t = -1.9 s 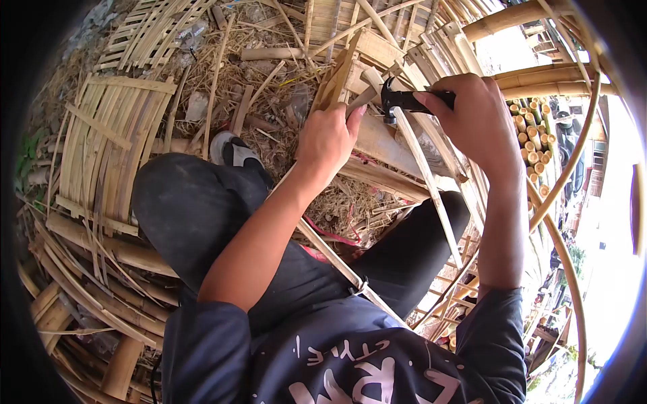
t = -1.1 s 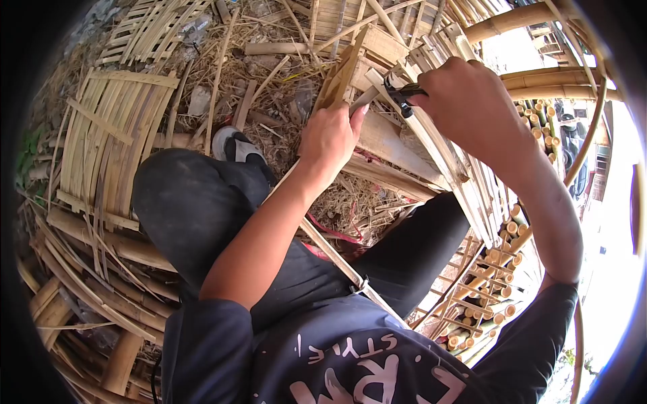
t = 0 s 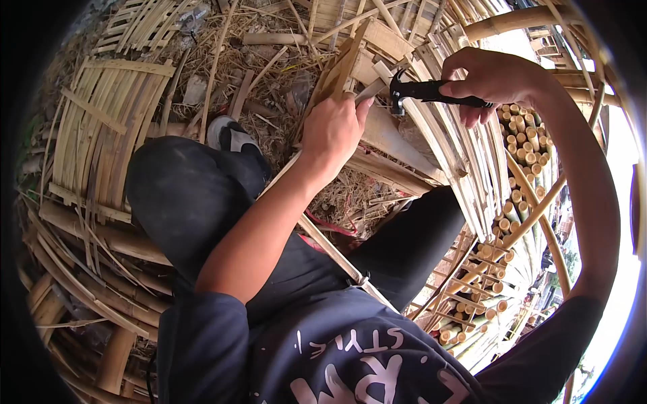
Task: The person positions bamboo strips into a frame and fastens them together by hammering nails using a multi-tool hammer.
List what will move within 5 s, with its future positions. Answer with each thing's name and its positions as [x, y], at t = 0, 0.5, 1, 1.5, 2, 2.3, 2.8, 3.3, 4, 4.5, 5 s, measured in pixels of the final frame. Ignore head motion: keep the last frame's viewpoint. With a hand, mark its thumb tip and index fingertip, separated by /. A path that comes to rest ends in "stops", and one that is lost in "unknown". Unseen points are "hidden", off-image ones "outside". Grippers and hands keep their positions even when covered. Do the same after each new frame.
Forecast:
black multi-tool claw hammer: [427, 92] [422, 87] [423, 97] [422, 108] [426, 108] [422, 112] [486, 152] [507, 175] [545, 195] [551, 224] [543, 265]
long pale bamboo strip: [443, 162] [443, 162] [443, 162] [443, 162] [443, 162] [443, 162] [443, 162] [443, 162] [443, 162] [417, 56] [415, 130]
slatted bamboo frame: [465, 146] [465, 141] [466, 144] [469, 155] [470, 152] [470, 157] [487, 128] [491, 126] [567, 221] stops
left hand: [370, 100]/[350, 111] [371, 99]/[350, 110] [373, 103]/[354, 111] [375, 108]/[354, 114] [372, 110]/[351, 117] [368, 111]/[354, 112] [348, 99]/[328, 110] [353, 97]/[326, 109] [434, 178]/[443, 160] [504, 216]/[506, 200] [503, 229]/[503, 221]
right hand: [446, 87]/[452, 90] [434, 93]/[453, 90] [434, 93]/[447, 103] [433, 111]/[450, 115] [437, 104]/[455, 121] [431, 112]/[443, 112] [505, 154]/[493, 167] [529, 176]/[512, 196] [558, 188]/[540, 209] [557, 238]/[548, 217] [553, 285]/[542, 255]

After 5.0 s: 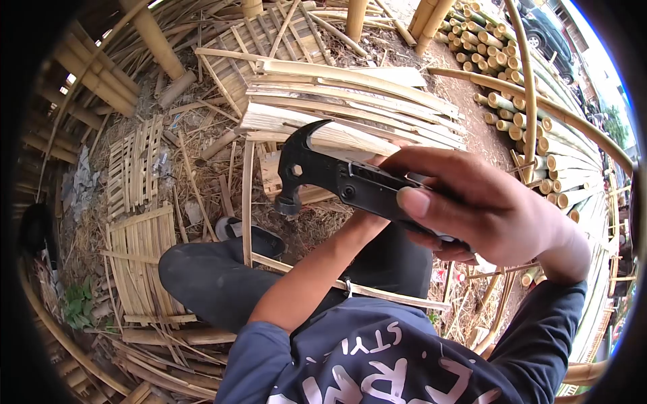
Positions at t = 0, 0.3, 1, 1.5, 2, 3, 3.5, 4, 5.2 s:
black multi-tool claw hammer: [364, 188] [384, 207] [449, 95] [543, 25] hidden [345, 282] [375, 272] [377, 267] [393, 269]
long pale bamboo strip: [339, 136] [359, 157] [297, 41] hidden hidden [316, 272] [326, 274] [326, 269] [333, 271]
left hand: [421, 163]/[422, 155] [416, 169]/[421, 166] [419, 132]/[426, 126] [373, 71]/[374, 57] unknown
right hand: [411, 197]/[384, 172] [429, 217]/[401, 180] [509, 84]/[464, 93] unknown

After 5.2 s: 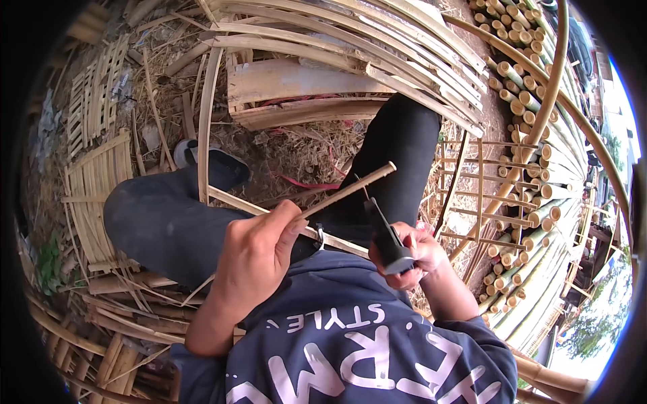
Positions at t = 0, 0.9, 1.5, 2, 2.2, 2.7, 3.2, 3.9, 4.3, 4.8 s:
black multi-tool claw hammer: [390, 244] [384, 232] [381, 242] [377, 233] [390, 254] [377, 246] [366, 217] [378, 256] [374, 256] [381, 222]
long pale bamboo strip: [303, 214] [299, 219] [287, 232] [288, 223] [292, 229] [287, 218] [278, 213] [273, 222] [263, 212] [208, 210]
small thin nail: [364, 189] [364, 197] [354, 219] [351, 206] [361, 216] [355, 199] [340, 195] [348, 210] [346, 207] [358, 192]
left hand: [306, 221]/[294, 222] [305, 223]/[291, 220] [291, 239]/[282, 228] [291, 232]/[282, 220] [294, 237]/[285, 227] [290, 223]/[277, 218] [279, 216]/[266, 215] [277, 227]/[259, 226] [245, 197]/[231, 203] [211, 195]/[214, 227]
right hand: [415, 240]/[378, 265] [397, 254]/[384, 234] [397, 257]/[388, 239] [388, 252]/[383, 236] [408, 256]/[386, 272] [390, 252]/[366, 258] [367, 252]/[363, 227] [395, 249]/[368, 270] [391, 262]/[365, 276] [382, 238]/[383, 216]

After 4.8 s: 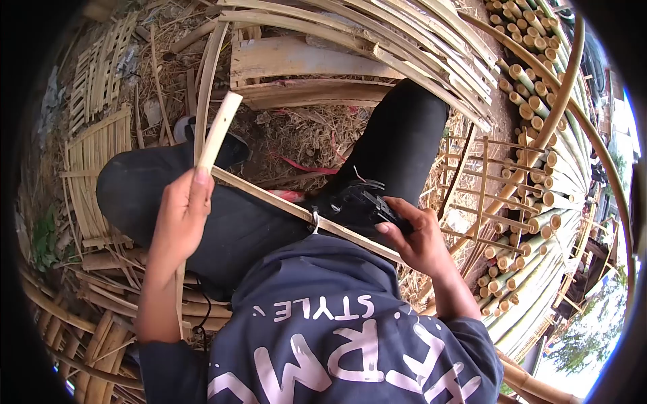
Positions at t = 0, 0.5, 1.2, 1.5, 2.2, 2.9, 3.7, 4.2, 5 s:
black multi-tool claw hammer: [379, 207] [408, 186] [425, 169] [424, 159] [384, 167] [370, 168] [365, 167] [363, 169] [360, 175]
long pale bamboo strip: [198, 182] [280, 223] [314, 247] [305, 247] [288, 254] stops
small thin nail: [357, 174] [393, 150] [411, 130] [398, 118] [341, 131] [335, 130] [333, 133] [332, 133] [337, 146]
left hand: [202, 166]/[203, 200] [288, 209]/[282, 207] [364, 225]/[361, 222] [361, 227]/[362, 216] [341, 143]/[338, 127] [337, 142]/[331, 123] [332, 140]/[327, 136] [332, 143]/[330, 139] [339, 155]/[334, 149]
right hand: [378, 224]/[381, 201] [402, 208]/[414, 180] [420, 194]/[435, 159] [422, 184]/[432, 154] [388, 192]/[397, 160] [375, 193]/[383, 159] [371, 192]/[379, 157] [367, 191]/[374, 157] [366, 196]/[372, 165]

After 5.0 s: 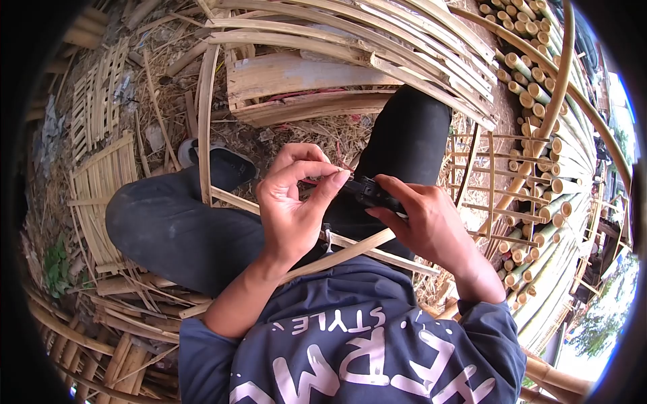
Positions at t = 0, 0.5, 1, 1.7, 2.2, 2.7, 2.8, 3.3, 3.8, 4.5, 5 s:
black multi-tool claw hammer: [369, 193] [368, 195] [366, 199] [368, 198] [389, 208] [439, 181] [459, 178] [454, 174] [446, 164] [394, 234] [360, 246]
long pale bamboo strip: [313, 267] [313, 267] [313, 267] [313, 267] [313, 267] [313, 267] [313, 267] [328, 265] [287, 278] [264, 243] [236, 179]
small thin nail: [343, 168] [289, 144] [247, 135] hidden hidden hidden hidden hidden hidden hidden hidden
left hand: [345, 177]/[340, 171] [276, 154]/[291, 146] [237, 145]/[247, 135] unknown
right hand: [376, 213]/[380, 181] [376, 217]/[381, 186] [375, 219]/[381, 195] [377, 218]/[382, 193] [397, 232]/[401, 202] [438, 208]/[446, 182] [455, 198]/[460, 180] [452, 194]/[456, 172] [446, 187]/[450, 162] [395, 263]/[381, 233] [371, 263]/[355, 256]

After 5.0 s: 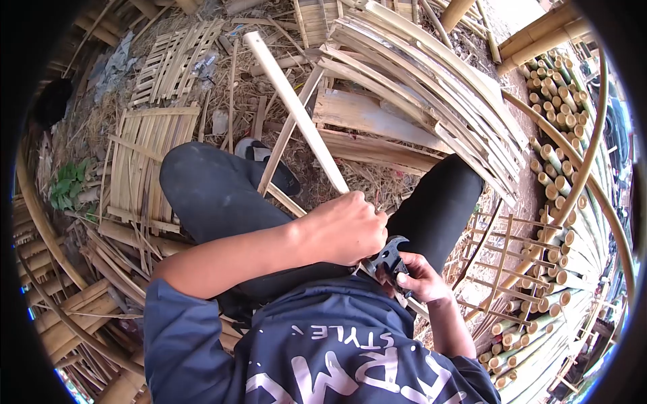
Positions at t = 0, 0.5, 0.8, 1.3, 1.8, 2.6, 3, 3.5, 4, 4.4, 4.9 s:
black multi-tool claw hammer: [392, 265] [410, 252] [411, 250] [417, 252] [415, 258] [411, 260] [412, 261] [419, 262] [430, 266] stops
long pale bamboo strip: [332, 172] [363, 150] [363, 150] [368, 154] [339, 157] [327, 169] [330, 169] [337, 170] [347, 173] stops
left hand: [367, 239]/[363, 232] [386, 224]/[382, 220] [387, 223]/[383, 219] [360, 115]/[361, 104] [277, 69]/[273, 58] [260, 93]/[260, 71] [264, 102]/[266, 85] [267, 101]/[270, 83] [276, 101]/[280, 85] [277, 106]/[282, 87] [274, 111]/[283, 91]
right hand: [398, 280]/[383, 274] [425, 258]/[401, 265] [427, 257]/[402, 264] [433, 258]/[409, 266] [430, 262]/[408, 273] [426, 263]/[405, 274] [428, 264]/[407, 274] [434, 265]/[414, 274] [443, 269]/[423, 278] stops

